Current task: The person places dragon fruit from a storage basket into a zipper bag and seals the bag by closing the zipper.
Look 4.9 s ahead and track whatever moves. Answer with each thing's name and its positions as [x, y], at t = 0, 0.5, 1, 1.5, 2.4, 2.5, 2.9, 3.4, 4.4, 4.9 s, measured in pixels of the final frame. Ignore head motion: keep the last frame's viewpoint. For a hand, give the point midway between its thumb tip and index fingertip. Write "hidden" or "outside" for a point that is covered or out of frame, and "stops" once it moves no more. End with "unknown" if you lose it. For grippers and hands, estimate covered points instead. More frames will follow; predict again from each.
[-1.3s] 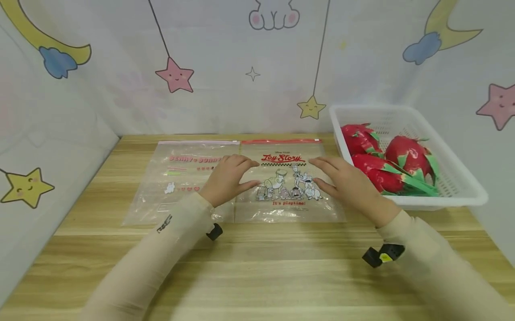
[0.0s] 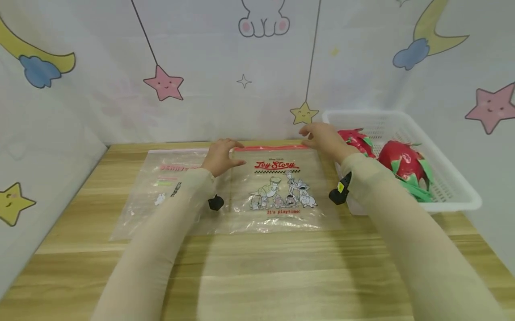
right hand: [296, 140] [293, 139] [290, 144] [290, 147] [294, 150] [295, 151] [296, 151] [296, 147] [295, 138] [301, 137]

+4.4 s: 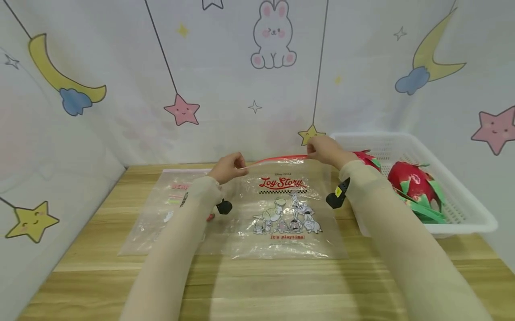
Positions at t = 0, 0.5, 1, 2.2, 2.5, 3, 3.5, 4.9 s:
clear Toy Story bag with red zipper: [284, 207] [285, 207] [285, 207] [295, 202] [297, 202] [294, 204] [290, 213] [295, 222]
left hand: [242, 170] [243, 168] [244, 168] [249, 157] [245, 156] [243, 171] [251, 188] [266, 201]
right hand: [303, 157] [309, 156] [312, 156] [332, 145] [339, 142] [349, 156] [345, 182] [338, 195]

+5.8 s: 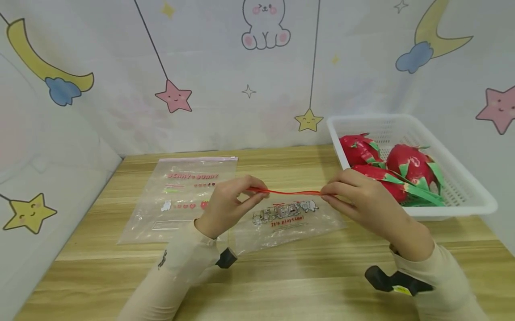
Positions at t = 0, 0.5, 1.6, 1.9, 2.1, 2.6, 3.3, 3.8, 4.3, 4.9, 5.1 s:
clear Toy Story bag with red zipper: [287, 215] [286, 218] [284, 222] [281, 223] [280, 223] [280, 219] [281, 223] [283, 226] [285, 231] stops
left hand: [263, 193] [269, 204] [275, 209] [277, 206] [276, 206] [275, 205] [276, 207] [277, 212] [274, 213] [263, 207] [264, 208]
right hand: [317, 198] [315, 198] [309, 211] [302, 218] [303, 219] [297, 217] [296, 214] [297, 214] [300, 216] [288, 214] [288, 215]

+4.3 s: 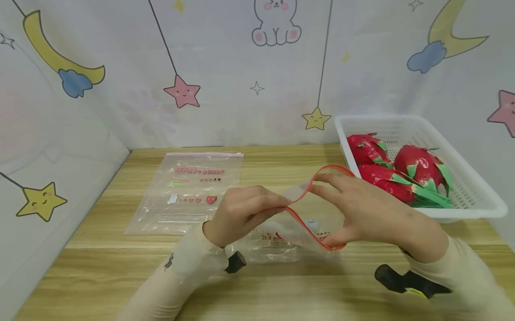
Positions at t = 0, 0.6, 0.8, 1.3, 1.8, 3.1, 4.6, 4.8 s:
clear Toy Story bag with red zipper: [291, 227] [292, 228] [292, 228] [290, 226] [290, 222] [294, 222] [299, 218] [298, 218]
left hand: [282, 209] [271, 203] [271, 204] [269, 205] [267, 200] stops
right hand: [306, 213] [295, 211] [295, 212] [291, 211] [290, 208] [300, 204] [353, 180] [360, 178]

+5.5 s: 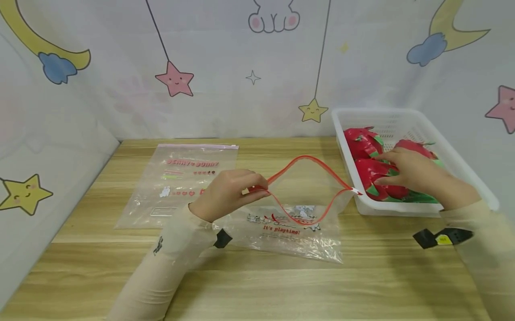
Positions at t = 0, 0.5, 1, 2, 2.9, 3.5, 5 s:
red dragon fruit with green tips: [383, 179] [384, 178] [383, 179] [383, 178] [384, 171] [386, 161] [359, 146]
right hand: [369, 173] [369, 174] [369, 175] [372, 175] [373, 170] [379, 157] [356, 144]

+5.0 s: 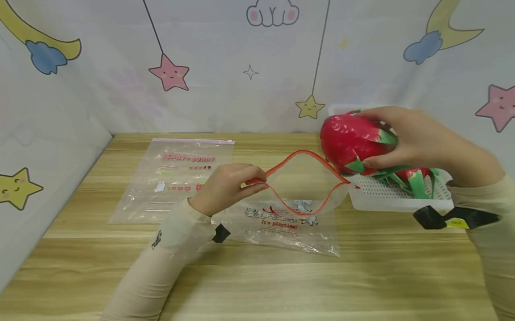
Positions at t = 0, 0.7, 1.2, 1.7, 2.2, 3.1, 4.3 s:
clear Toy Story bag with red zipper: [291, 207] [288, 209] [287, 209] [284, 209] [284, 209] [279, 208] [276, 206]
red dragon fruit with green tips: [359, 144] [323, 156] [311, 166] [303, 174] [297, 179] [283, 186] [276, 190]
left hand: [262, 185] [263, 182] [261, 179] [259, 178] [258, 178] [255, 177] [253, 180]
right hand: [354, 141] [319, 155] [306, 166] [300, 174] [290, 177] [272, 184] [264, 190]

